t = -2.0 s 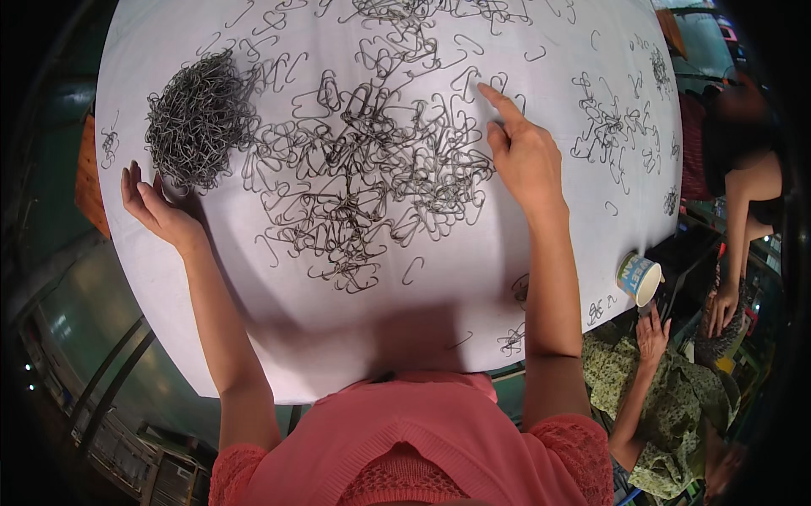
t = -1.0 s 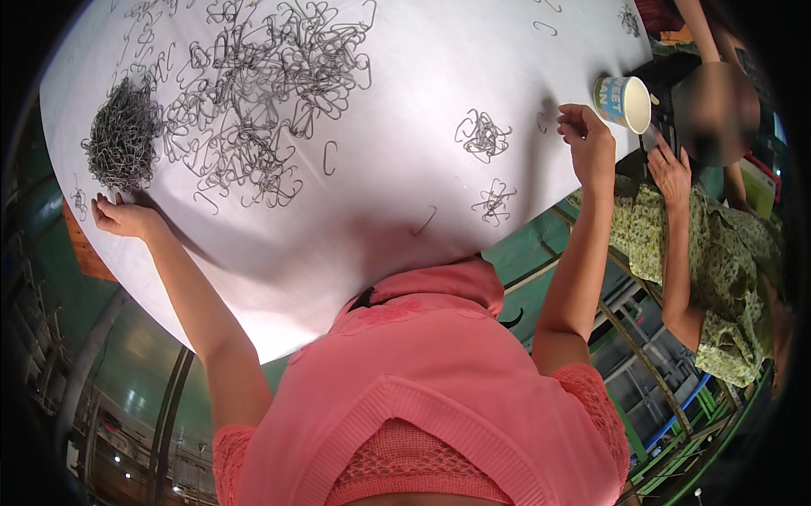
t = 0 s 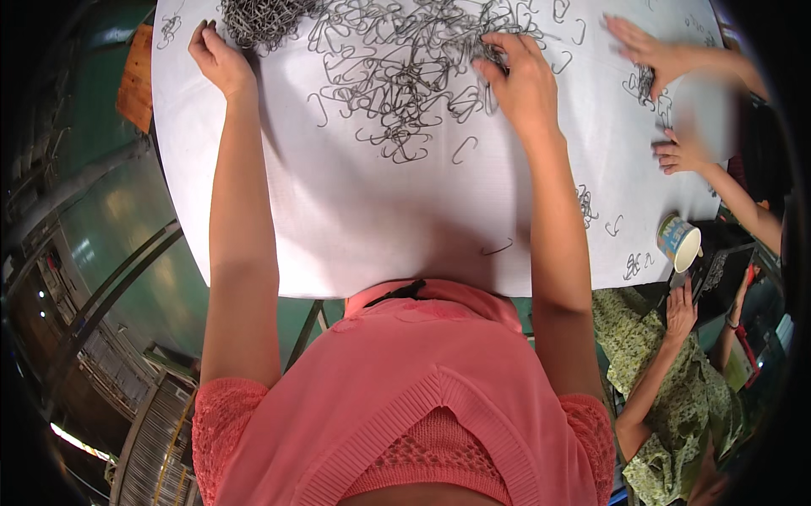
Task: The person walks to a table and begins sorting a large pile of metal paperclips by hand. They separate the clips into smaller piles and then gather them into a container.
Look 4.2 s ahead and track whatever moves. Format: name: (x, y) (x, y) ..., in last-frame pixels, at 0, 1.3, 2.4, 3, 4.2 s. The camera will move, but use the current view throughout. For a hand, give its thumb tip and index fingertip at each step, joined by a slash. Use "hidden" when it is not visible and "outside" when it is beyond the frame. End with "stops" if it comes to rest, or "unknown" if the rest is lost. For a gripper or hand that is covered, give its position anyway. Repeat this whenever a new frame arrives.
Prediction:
single metal clip: hidden hidden outside (628, 165) hidden
left hand: (207, 32)/(207, 23) (203, 47)/(204, 32) (203, 48)/(203, 33) (202, 34)/(206, 26) (196, 49)/(200, 35)
right hand: (488, 62)/(499, 36) outside outside (630, 166)/(630, 165) (538, 15)/(550, 2)

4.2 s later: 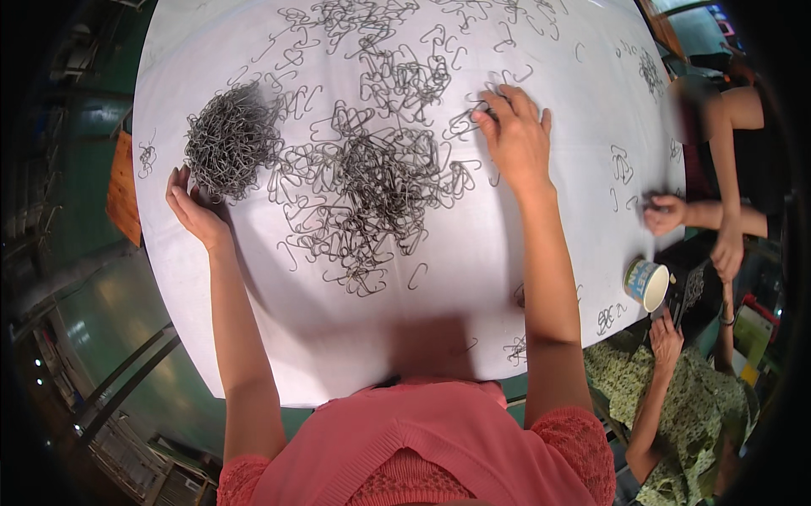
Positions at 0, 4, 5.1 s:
left hand: (174, 189)/(175, 170) (26, 267)/(26, 227) (171, 158)/(160, 153)
right hand: (468, 117)/(479, 97) (496, 27)/(473, 20) (309, 20)/(301, 5)

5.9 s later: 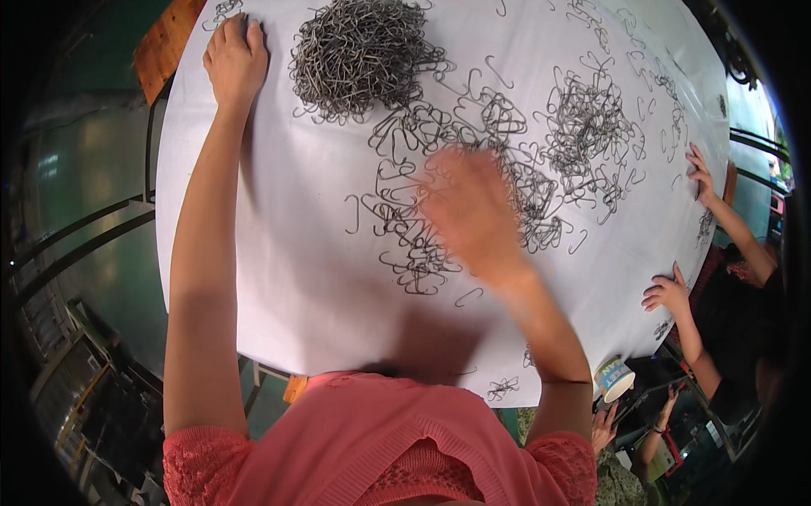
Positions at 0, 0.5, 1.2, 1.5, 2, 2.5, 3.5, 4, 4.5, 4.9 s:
dense tangled clump of metal clips: (359, 56) (369, 65) (638, 245) (638, 245) (638, 245) (638, 245) hidden hidden hidden hidden
loose heap of metal clips: (469, 190) (567, 155) (571, 231) (570, 247) (604, 256) (687, 269) (687, 269) (687, 269) (661, 241) (650, 225)
left hand: (255, 24)/(240, 14) (316, 26)/(318, 15) (307, 48)/(322, 35) (276, 60)/(283, 45) outside (602, 2)/outside outside (673, 105)/(662, 85) (386, 25)/outside (383, 24)/(379, 1)
right hand: (433, 202)/(430, 180) (506, 173)/(510, 141) (335, 307)/(321, 271) (445, 144)/(467, 105) (507, 221)/(513, 190) (486, 247)/(481, 216) (485, 235)/(485, 218) (404, 228)/(400, 192) (634, 187)/(650, 177) (516, 221)/(532, 187)

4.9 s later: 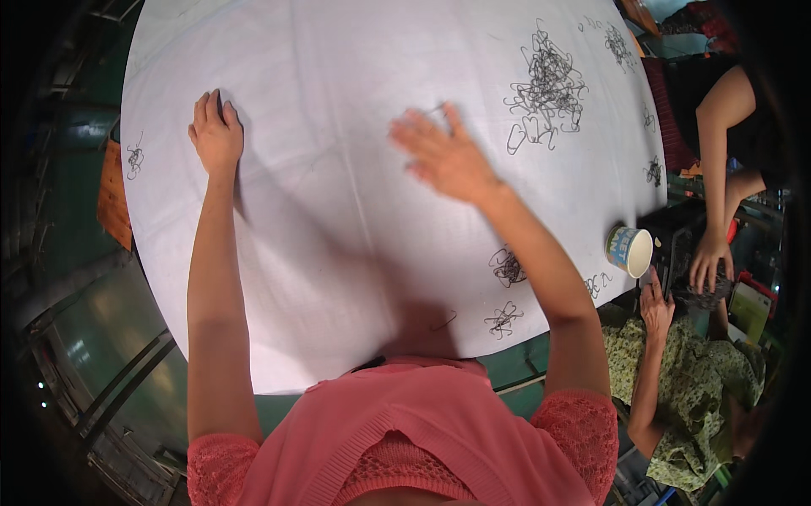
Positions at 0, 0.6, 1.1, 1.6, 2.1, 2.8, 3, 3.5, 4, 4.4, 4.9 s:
loose heap of metal clips: (547, 91) (547, 91) (565, 123) (583, 195) (583, 195) (583, 195) hidden hidden hidden hidden hidden
small bunch of short metal clips: (134, 158) (134, 158) (134, 158) (134, 158) (134, 158) (214, 119) (349, 167) (405, 220) stops
single metal clip: hidden hidden hidden hidden hidden hidden hidden hidden hidden (403, 215) (408, 184)
left hand: (227, 104)/(216, 91) (221, 112)/(211, 98) (227, 97)/(215, 83) (281, 308)/(264, 293) (180, 250)/(161, 246) (246, 124)/(237, 98) (373, 188)/(376, 155) (247, 202)/(238, 182) (263, 86)/(246, 73) (338, 177)/(335, 152) (301, 247)/(300, 228)
right hand: (406, 168)/(394, 133) outside (570, 110)/(586, 97) (386, 333)/(378, 312) (304, 280)/(287, 255) (304, 293)/(290, 275) (334, 324)/(321, 312) (466, 313)/(465, 306) (403, 219)/(410, 217) (406, 216)/(416, 214) (402, 212)/(410, 203)

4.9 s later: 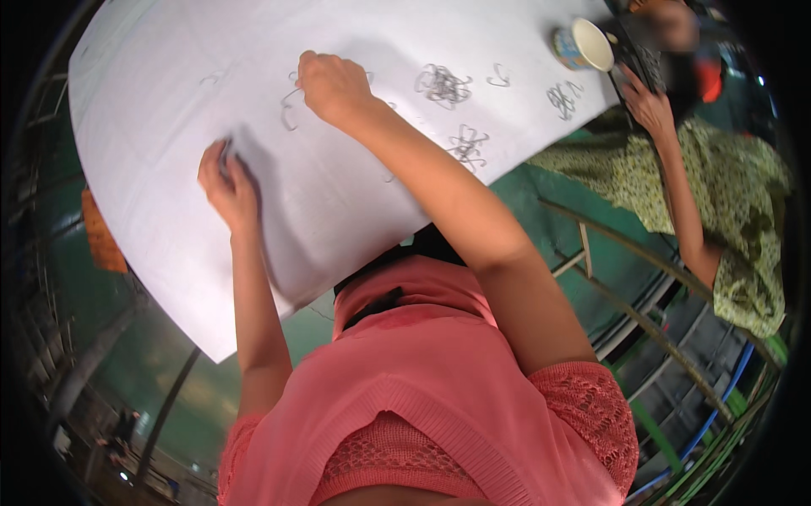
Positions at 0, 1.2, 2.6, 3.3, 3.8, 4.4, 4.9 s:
small bunch of short metal clips: (297, 95) (297, 95) (297, 95) (297, 95) (297, 95) (325, 91) (376, 75)
single metal clip: (302, 63) (577, 104) hidden hidden hidden hidden hidden
single thin metal clip: hidden hidden (307, 68) (483, 118) (533, 107) (539, 115) (555, 116)
left hand: (230, 159)/(224, 143) (237, 161)/(227, 143) (240, 163)/(223, 147) (274, 109)/(268, 87) (329, 146)/(267, 119) (344, 135)/(280, 99) (414, 100)/(374, 47)
right hand: (308, 88)/(313, 79) (579, 112)/(580, 108) (324, 65)/(324, 63) (494, 130)/(495, 123) (542, 123)/(542, 114) (549, 129)/(547, 122) (559, 123)/(559, 115)

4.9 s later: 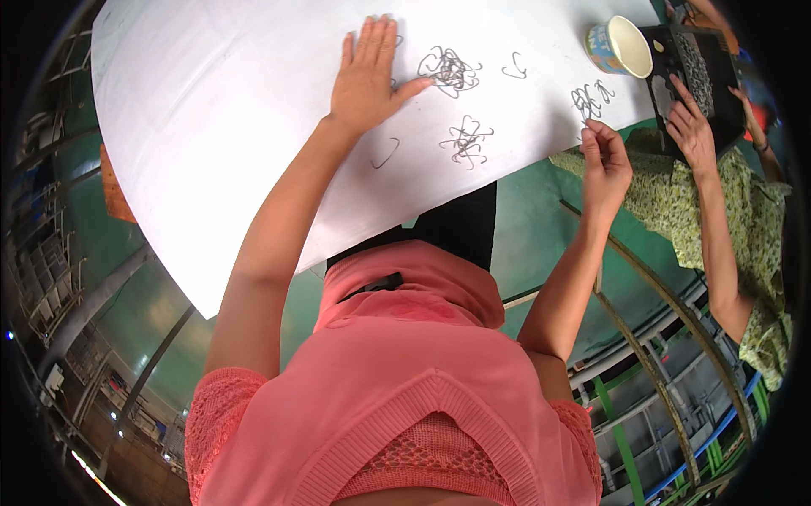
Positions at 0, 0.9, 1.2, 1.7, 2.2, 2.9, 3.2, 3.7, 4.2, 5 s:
small bunch of thin metal clips: (466, 140) (466, 140) (466, 140) (466, 140) (466, 140) (466, 140) (466, 140) (466, 140) (466, 140) (481, 149)
long thin metal clip: (387, 153) (387, 153) (387, 153) (387, 153) (399, 164) (379, 159) (354, 157) (452, 40) (631, 2) hidden
single thin metal clip: (584, 123) (600, 100) (525, 112) (415, 146) (399, 163) (379, 159) (354, 158) (451, 40) (630, 2) hidden
left hand: (429, 83)/(391, 23) outside (282, 86)/(278, 65) (333, 155)/(331, 131) (339, 175)/(340, 153) (327, 161)/(348, 141) (337, 136)/(382, 124) (420, 19)/(461, 15) outside (427, 392)/(482, 391)
right hand: (587, 131)/(588, 123) (607, 113)/(610, 108) (537, 126)/(543, 116) (438, 146)/(439, 138) (417, 166)/(419, 163) (395, 162)/(393, 158) (375, 161)/(371, 152) (467, 51)/(461, 42) outside (485, 172)/(478, 125)

